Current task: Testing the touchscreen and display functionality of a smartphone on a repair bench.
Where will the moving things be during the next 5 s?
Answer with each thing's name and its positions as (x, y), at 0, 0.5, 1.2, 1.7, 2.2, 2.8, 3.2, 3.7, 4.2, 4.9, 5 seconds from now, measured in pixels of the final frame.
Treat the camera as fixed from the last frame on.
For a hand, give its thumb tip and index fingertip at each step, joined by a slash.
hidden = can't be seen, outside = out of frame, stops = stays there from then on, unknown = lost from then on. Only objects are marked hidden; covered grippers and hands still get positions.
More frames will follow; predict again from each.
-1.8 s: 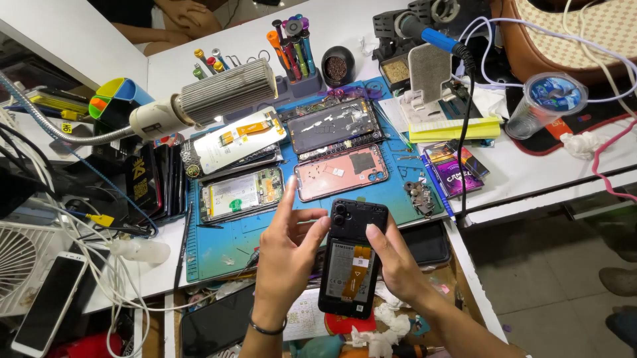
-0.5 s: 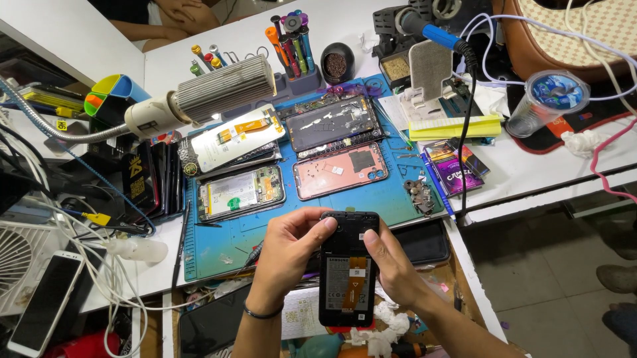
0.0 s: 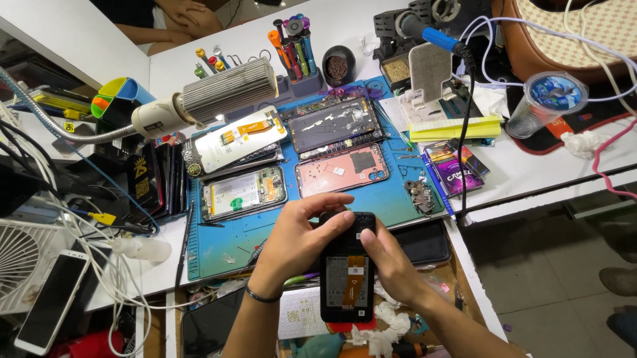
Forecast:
black smartphone with exposed battery: (347, 266) (398, 226) (340, 283) (350, 263) (355, 257) (364, 272) (361, 267) (357, 274) (356, 278) (365, 274) (360, 273)
left hand: (350, 215)/(355, 205) (288, 203)/(292, 186) (348, 233)/(350, 231) (319, 211)/(318, 185) (339, 226)/(344, 220) (332, 235)/(348, 228) (339, 232)/(345, 222) (330, 242)/(337, 231) (328, 242)/(334, 233) (338, 238)/(341, 218) (336, 239)/(340, 223)
right hand: (363, 231)/(343, 214) (429, 189)/(395, 182) (343, 245)/(331, 220) (365, 223)/(355, 208) (372, 219)/(352, 208) (371, 223)/(347, 218) (375, 224)/(352, 212) (366, 236)/(347, 221) (358, 241)/(341, 222) (368, 232)/(350, 218) (365, 237)/(352, 219)

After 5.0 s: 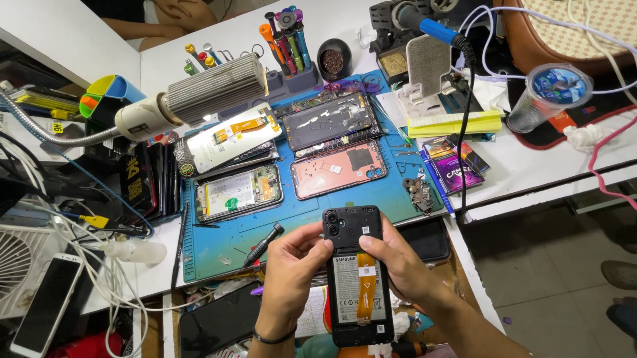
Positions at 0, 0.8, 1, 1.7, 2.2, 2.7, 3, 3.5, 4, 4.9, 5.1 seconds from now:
black smartphone with exposed battery: (357, 274) (356, 265) (390, 250) (394, 250) (365, 248) (366, 245) (370, 250) (368, 253) (366, 257) (432, 226) (427, 228)
left hand: (332, 241)/(336, 223) (328, 237)/(328, 211) (316, 246)/(324, 222) (353, 275)/(364, 255) (345, 265)/(350, 249) (354, 266)/(351, 247) (337, 244)/(347, 236) (343, 247)/(349, 251) (343, 252)/(350, 257) (328, 257)/(344, 245) (341, 257)/(359, 247)
right hand: (362, 237)/(348, 219) (372, 219)/(350, 213) (394, 202)/(367, 217) (404, 199)/(384, 230) (379, 211)/(385, 182) (364, 225)/(358, 204) (368, 227)/(361, 208) (367, 233)/(360, 215) (364, 235)/(357, 218) (422, 201)/(418, 199) (417, 204)/(414, 201)

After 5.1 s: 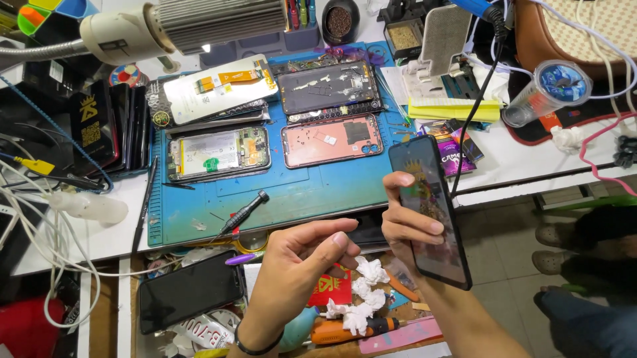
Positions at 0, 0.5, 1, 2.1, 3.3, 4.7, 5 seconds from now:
black smartphone with exposed battery: (429, 212) (453, 221) (451, 223) (353, 197) (372, 210) (371, 204) (379, 198)
left hand: (343, 235)/(358, 225) (351, 242)/(365, 230) (349, 234)/(364, 223) (354, 242)/(348, 205) (363, 270)/(332, 178) (362, 254)/(350, 187) (388, 301)/(393, 240)
right hand: (420, 187)/(421, 183) (462, 231)/(451, 198) (459, 233)/(445, 198) (357, 219)/(357, 168) (415, 201)/(336, 197) (412, 198)/(343, 192) (420, 193)/(346, 182)

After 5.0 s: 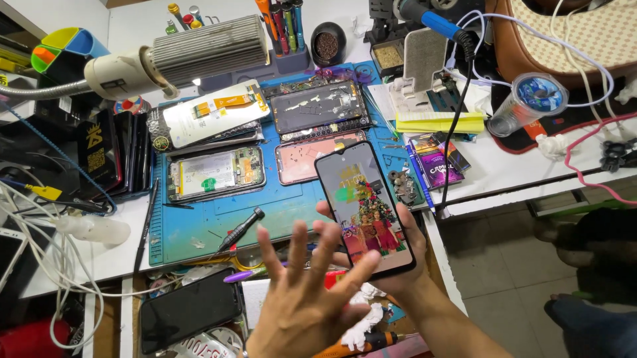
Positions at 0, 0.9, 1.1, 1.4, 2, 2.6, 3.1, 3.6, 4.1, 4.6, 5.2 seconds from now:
left hand: (373, 310)/(377, 251) (345, 248)/(328, 190) (381, 301)/(377, 236) (320, 225)/(296, 163) (327, 243)/(313, 185) (362, 305)/(374, 271) (360, 301)/(366, 260) (360, 298)/(364, 258) (349, 308)/(350, 263) (382, 320)/(385, 271) (361, 296)/(368, 253)
right hand: (403, 205)/(334, 196) (402, 212)/(342, 196) (403, 213)/(335, 209) (398, 217)/(328, 205) (401, 213)/(331, 202) (406, 204)/(338, 193) (405, 208)/(339, 193) (406, 208)/(340, 193) (406, 196)/(341, 185) (404, 201)/(337, 192) (402, 208)/(334, 198)

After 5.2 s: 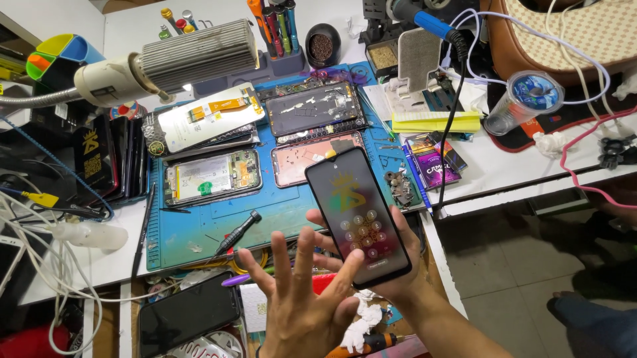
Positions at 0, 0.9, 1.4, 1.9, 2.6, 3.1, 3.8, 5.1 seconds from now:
left hand: (355, 299)/(363, 254) (363, 311)/(377, 273) (393, 345)/(378, 319) (375, 339)/(371, 296) (359, 284)/(342, 230) (359, 279)/(345, 229) (375, 274)/(364, 223) (369, 277)/(362, 234)
right hand: (396, 208)/(329, 200) (395, 208)/(326, 201) (396, 206)/(325, 200) (399, 206)/(325, 201) (394, 214)/(322, 208) (392, 214)/(320, 207) (388, 215)/(352, 224) (390, 208)/(327, 205)

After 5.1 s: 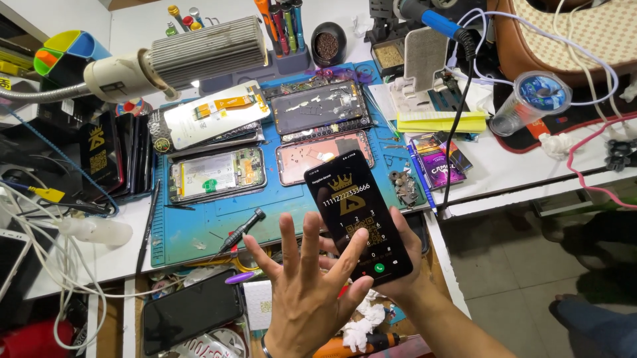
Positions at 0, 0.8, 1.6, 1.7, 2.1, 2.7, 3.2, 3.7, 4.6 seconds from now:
left hand: (372, 276)/(366, 233) (359, 277)/(351, 235) (362, 291)/(358, 247) (361, 290)/(357, 246) (367, 290)/(364, 245) (381, 285)/(376, 241) (395, 286)/(389, 238) (400, 297)/(395, 248) (381, 291)/(382, 252)

